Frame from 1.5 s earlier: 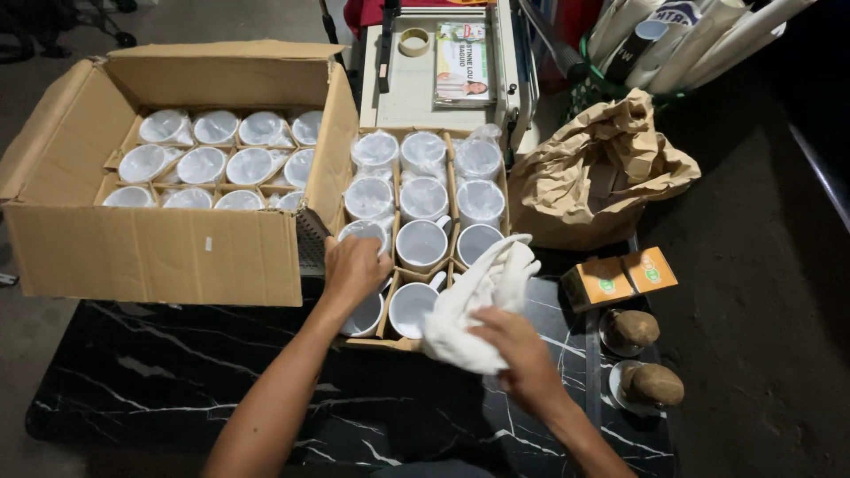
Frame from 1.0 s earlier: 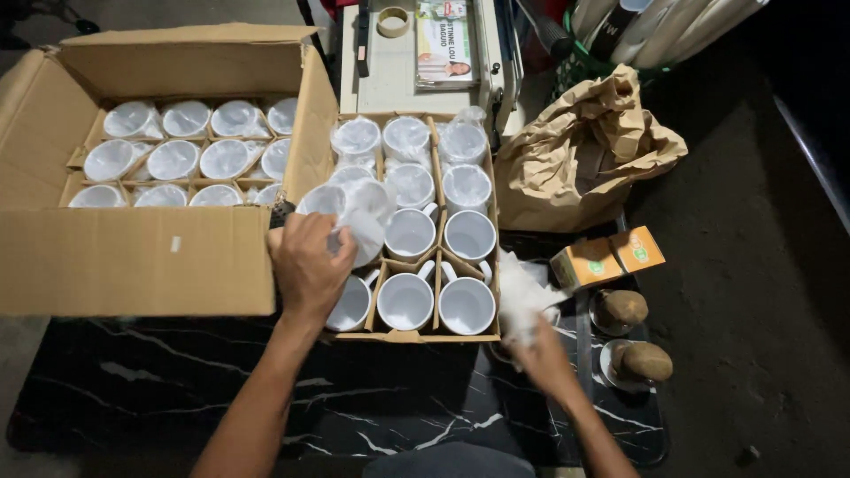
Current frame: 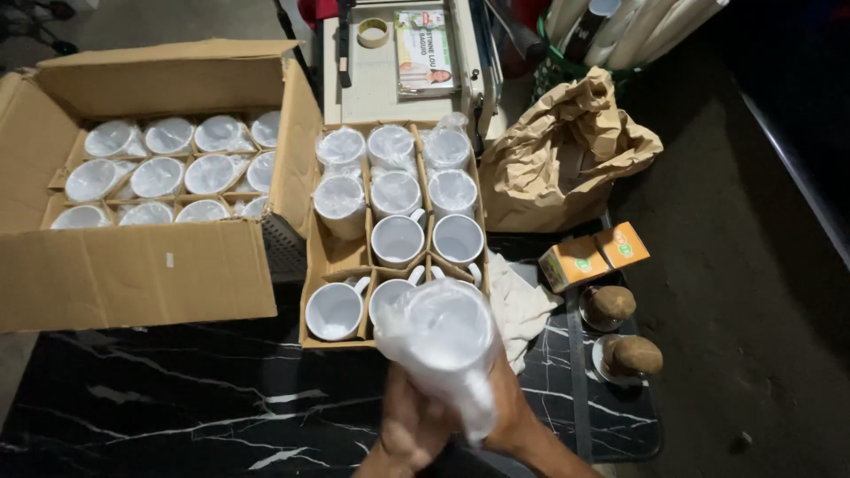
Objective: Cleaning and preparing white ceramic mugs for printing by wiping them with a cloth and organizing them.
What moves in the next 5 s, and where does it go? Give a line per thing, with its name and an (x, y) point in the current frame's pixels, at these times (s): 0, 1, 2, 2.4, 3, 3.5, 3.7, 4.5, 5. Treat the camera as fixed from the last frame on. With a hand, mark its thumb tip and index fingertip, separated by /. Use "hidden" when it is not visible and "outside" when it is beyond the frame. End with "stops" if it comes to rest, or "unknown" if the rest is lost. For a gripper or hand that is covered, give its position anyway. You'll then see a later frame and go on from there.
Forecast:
white ceramic mug: (446, 343) (419, 360) (428, 363) (438, 365) (479, 307) (540, 295) (544, 300) (510, 338) (421, 347)
clear plastic bag: (438, 348) (422, 370) (434, 369) (441, 373) (467, 381) (349, 248) (360, 246) (344, 258) (344, 258)
left hand: (400, 349)/(433, 319) (356, 333)/(383, 305) (368, 339)/(391, 311) (364, 331)/(371, 333) (475, 386)/(426, 323) (339, 247)/(324, 249) (347, 237)/(343, 233) (444, 323)/(427, 262) (393, 356)/(412, 325)
right hand: (450, 457)/(472, 361) (493, 435)/(494, 430) (484, 385)/(470, 370) (480, 375)/(459, 368) (534, 320)/(493, 297) (594, 312)/(561, 283) (597, 320)/(562, 293) (559, 337)/(530, 323) (514, 311)/(528, 279)

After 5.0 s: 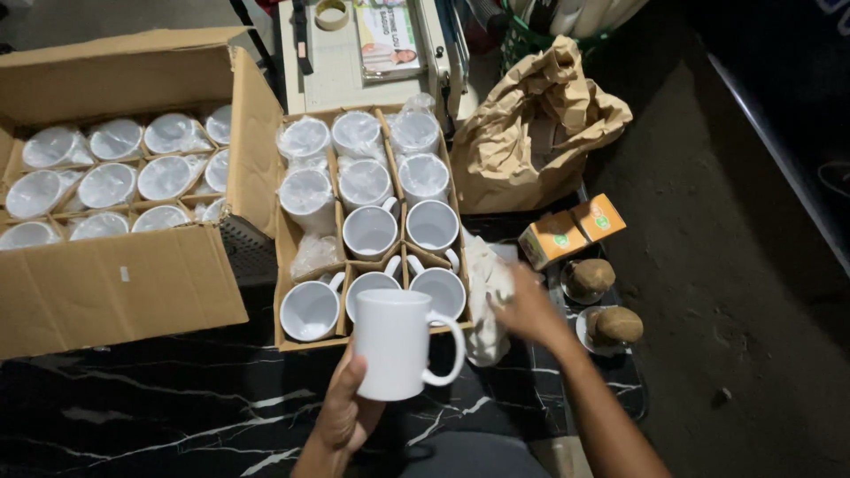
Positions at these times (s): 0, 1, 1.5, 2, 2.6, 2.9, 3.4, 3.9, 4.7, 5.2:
white cloth: (487, 299) (417, 379) (465, 348) (431, 402) (441, 350) (486, 352) (409, 354) (476, 365) (458, 443) (473, 346)
white ceramic mug: (394, 344) (393, 354) (422, 387) (430, 406) (437, 419) (396, 345) (390, 359) (410, 385) (411, 395) (405, 343)
left hand: (363, 358)/(384, 321) (358, 336)/(377, 287) (438, 414)/(411, 353) (440, 441)/(420, 379) (416, 435)/(447, 346) (378, 338)/(400, 299) (402, 373)/(357, 286) (377, 402)/(388, 297) (345, 385)/(373, 324) (406, 372)/(379, 299)
right hand: (490, 295)/(501, 262) (434, 448)/(427, 365) (452, 434)/(421, 371) (443, 448)/(416, 369) (484, 448)/(478, 402) (439, 461)/(439, 389) (466, 356)/(452, 301) (490, 282)/(464, 303) (479, 328)/(439, 340) (481, 351)/(477, 315)

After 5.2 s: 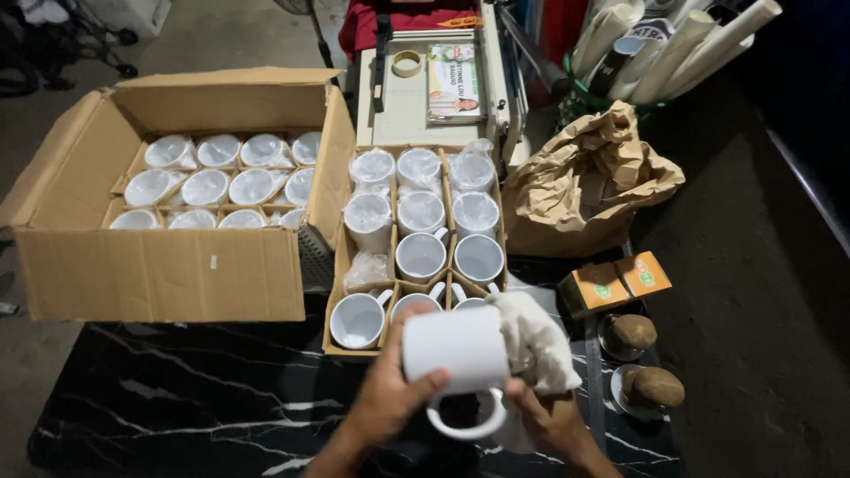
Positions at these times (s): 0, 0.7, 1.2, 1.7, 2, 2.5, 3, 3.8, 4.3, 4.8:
white cloth: (534, 348) (583, 347) (587, 341) (575, 338) (589, 334) (589, 312) (562, 306) stops
white ceramic mug: (456, 352) (373, 247) stops
white ceramic mug: (368, 218) (368, 218) (368, 218) (368, 218) (368, 218) (370, 199) (367, 193) (495, 321) (470, 323) (467, 325)
clear plastic bag: (367, 212) (367, 212) (367, 212) (367, 212) (367, 212) (370, 196) (370, 190) (494, 328) (470, 318) (456, 329)
left hand: (453, 379)/(432, 311) (366, 282)/(368, 221) (365, 281)/(378, 221) (391, 278)/(376, 232) (389, 260)/(381, 232) (384, 223)/(375, 219) (370, 215)/(371, 216) (445, 325)/(433, 279) (475, 400)/(470, 361) unknown
right hand: (519, 381)/(518, 345) (575, 381)/(569, 362) (575, 365)/(575, 347) (576, 366)/(571, 350) (613, 364)/(606, 352) (577, 359)/(578, 336) (535, 362)/(544, 338) (541, 364)/(496, 319) (475, 406)/(514, 335) (499, 371)/(509, 358)

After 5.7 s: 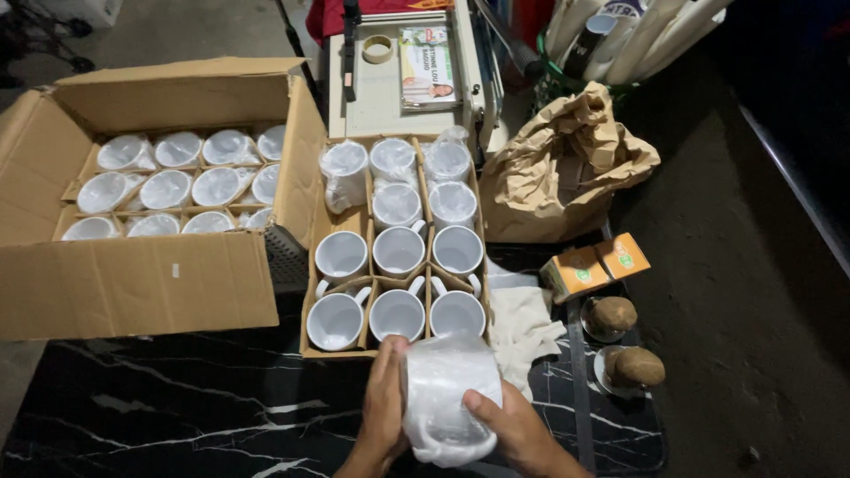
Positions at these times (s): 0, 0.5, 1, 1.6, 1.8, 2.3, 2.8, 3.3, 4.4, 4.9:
white cloth: (522, 332) (522, 332) (522, 332) (522, 332) (522, 332) (522, 332) (522, 332) (522, 332) (482, 388) (518, 395)
white ceramic mug: (452, 392) (460, 397) (469, 372) (524, 330) (547, 315) (567, 335) (562, 351) (460, 340) (429, 364) (457, 376)
clear plastic bag: (452, 398) (436, 384) (449, 401) (472, 401) (441, 377) (358, 206) (355, 208) stops
left hand: (392, 344)/(415, 350) (355, 320)/(384, 331) (357, 365)/(364, 364) (447, 402)/(451, 347) (376, 342)/(395, 355) (390, 186)/(358, 200) (401, 224)/(378, 212) (421, 347)/(436, 310) (400, 348)/(425, 322) (444, 377)/(436, 325)
right hand: (473, 390)/(447, 380) (501, 387)/(455, 372) (491, 380)/(469, 357) (512, 366)/(515, 335) (543, 343)/(540, 323) (569, 353)/(562, 331) (602, 352)/(564, 350) (581, 308)/(553, 288) (474, 459)/(458, 379) (467, 436)/(456, 400)

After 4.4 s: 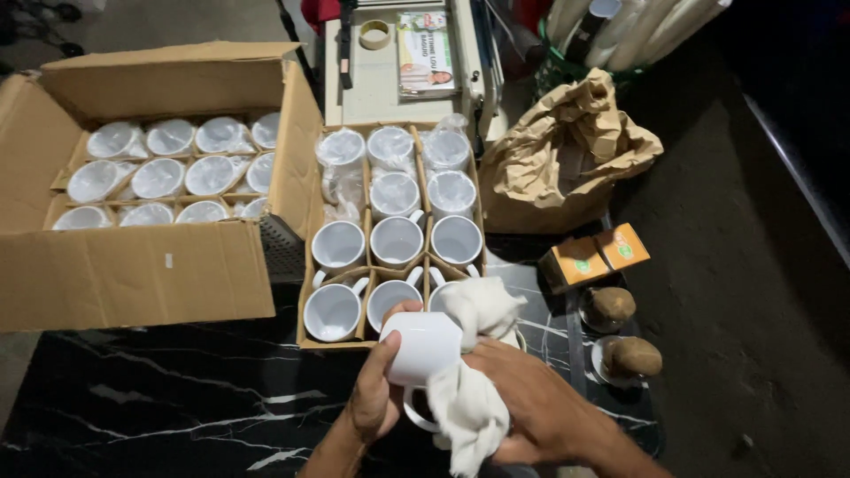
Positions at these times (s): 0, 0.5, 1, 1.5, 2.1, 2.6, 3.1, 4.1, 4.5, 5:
white cloth: (473, 372) (508, 379) (511, 332) (495, 344) (486, 366) (505, 387) (527, 355) (490, 393) (519, 375) (531, 341)
white ceramic mug: (422, 349) (450, 361) (456, 351) (429, 324) (420, 342) (440, 360) (476, 404) (452, 319) (479, 327) (349, 159)
left hand: (393, 333)/(419, 307) (437, 362)/(429, 310) (463, 393)/(442, 329) (406, 329)/(409, 309) (382, 321)/(406, 305) (426, 370)/(416, 318) (489, 448)/(464, 343) (436, 377)/(416, 318) (424, 347)/(431, 269) (364, 187)/(338, 119)
right hand: (466, 442)/(451, 363) (461, 420)/(450, 384) (503, 328)/(483, 333) (475, 368)/(471, 340) (478, 390)/(470, 330) outside/(432, 430) (491, 378)/(473, 345) (509, 341)/(474, 345) (500, 367)/(493, 320) (515, 355)/(554, 282)

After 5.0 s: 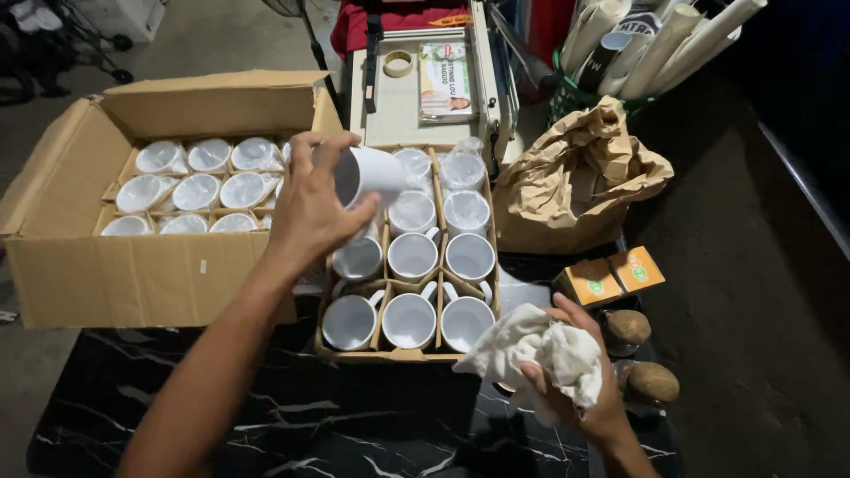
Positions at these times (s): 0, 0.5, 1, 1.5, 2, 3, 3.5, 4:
white cloth: (538, 356) (561, 375) (567, 384) (564, 382) (569, 388) (575, 350) (503, 359) (497, 385)
white ceramic mug: (365, 178) (365, 183) (365, 193) (368, 198) (367, 211) (358, 206) stops
white ceramic mug in plastic wrap: (412, 212) (412, 212) (412, 212) (412, 212) (412, 212) (410, 202) (410, 197) (480, 289)
left hand: (378, 205)/(356, 142) (372, 206)/(362, 156) (386, 184)/(345, 152) (388, 196)/(347, 174) (374, 206)/(356, 200) (388, 228)/(400, 228) (391, 216)/(398, 212) (415, 315)/(445, 285)
right hand: (522, 370)/(561, 298) (546, 381)/(580, 320) (550, 389)/(583, 331) (545, 388)/(573, 330) (548, 393)/(578, 336) (574, 338)/(587, 316) (497, 399)/(510, 337) (561, 336)/(521, 290)

